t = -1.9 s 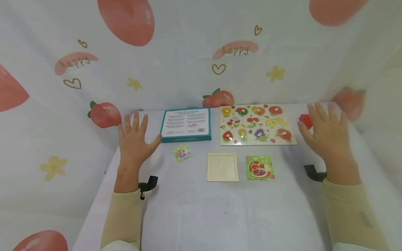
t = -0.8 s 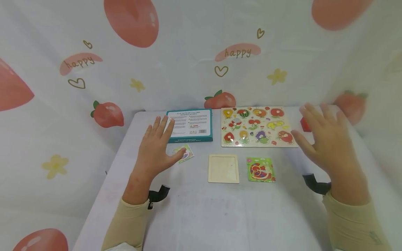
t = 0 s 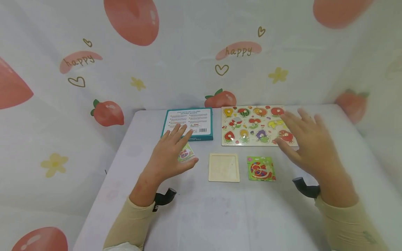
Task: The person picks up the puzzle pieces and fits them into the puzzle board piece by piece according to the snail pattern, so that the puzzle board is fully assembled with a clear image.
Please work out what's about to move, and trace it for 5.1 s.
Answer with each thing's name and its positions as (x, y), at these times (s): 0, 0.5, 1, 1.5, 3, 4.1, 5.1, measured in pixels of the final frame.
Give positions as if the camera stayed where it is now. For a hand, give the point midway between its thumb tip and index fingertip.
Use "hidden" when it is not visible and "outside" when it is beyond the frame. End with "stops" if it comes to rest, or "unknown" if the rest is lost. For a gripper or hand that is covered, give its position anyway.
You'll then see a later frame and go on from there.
green corner puzzle piece with pink flower: (251, 160) (251, 160) (251, 160) (251, 160) (252, 159) (253, 158) (258, 146)
left hand: (192, 146) (204, 155) (209, 160) (210, 164) (209, 168) stops
right hand: (279, 130) (265, 139) (255, 147) (248, 152) (249, 163) (250, 164) (258, 149)

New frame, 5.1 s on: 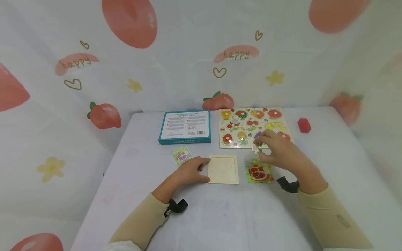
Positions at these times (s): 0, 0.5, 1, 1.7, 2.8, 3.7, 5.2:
green corner puzzle piece with pink flower: (256, 149) (257, 141) (241, 142) (220, 147) (215, 158) (215, 162) (215, 162)
right hand: (256, 151) (256, 145) (241, 144) (219, 147) (215, 158) (214, 163) (237, 142)

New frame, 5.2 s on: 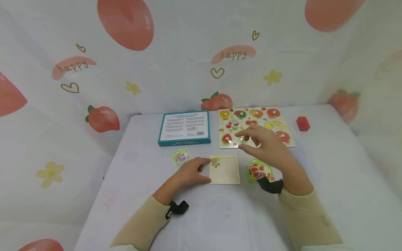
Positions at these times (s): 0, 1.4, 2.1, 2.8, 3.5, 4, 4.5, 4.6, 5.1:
green edge puzzle piece: (258, 162) (258, 162) (258, 162) (258, 161) (256, 162) (259, 156) (262, 144) (262, 142) (254, 139)
right hand: (236, 143) (266, 144) (260, 155) (257, 164) (256, 165) (257, 160) (262, 148) (262, 145) (253, 141)

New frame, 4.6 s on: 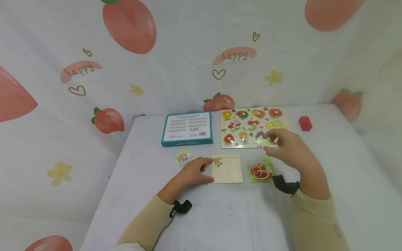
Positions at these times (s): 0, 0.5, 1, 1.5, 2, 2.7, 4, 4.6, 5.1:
green edge puzzle piece: (263, 142) (253, 139) (235, 141) (227, 146) (224, 150) (223, 157) (224, 160) stops
right hand: (263, 145) (253, 140) (236, 143) (226, 147) (223, 152) (224, 159) (225, 165) (225, 169) (226, 160)

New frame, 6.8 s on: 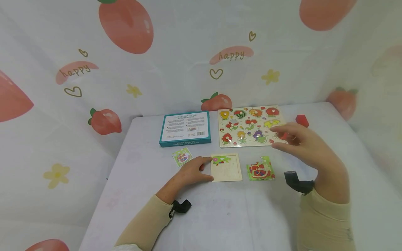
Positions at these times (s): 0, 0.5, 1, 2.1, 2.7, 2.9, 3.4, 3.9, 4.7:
green corner puzzle piece: (266, 160) (266, 160) (266, 160) (266, 159) (268, 158) (270, 152) (272, 144) (271, 132) (255, 133)
right hand: (273, 140) (279, 139) (275, 148) (265, 162) (267, 157) (268, 152) (270, 142) (272, 131) (256, 133)

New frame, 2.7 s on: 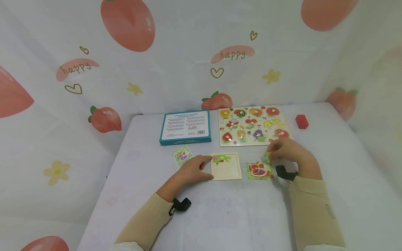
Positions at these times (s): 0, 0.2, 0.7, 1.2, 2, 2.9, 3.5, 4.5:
green corner puzzle piece: (268, 157) (270, 151) (272, 143) (272, 131) (256, 133) (236, 140) (235, 144) (233, 153)
right hand: (267, 156) (268, 151) (270, 142) (272, 130) (256, 133) (236, 140) (234, 145) (233, 153)

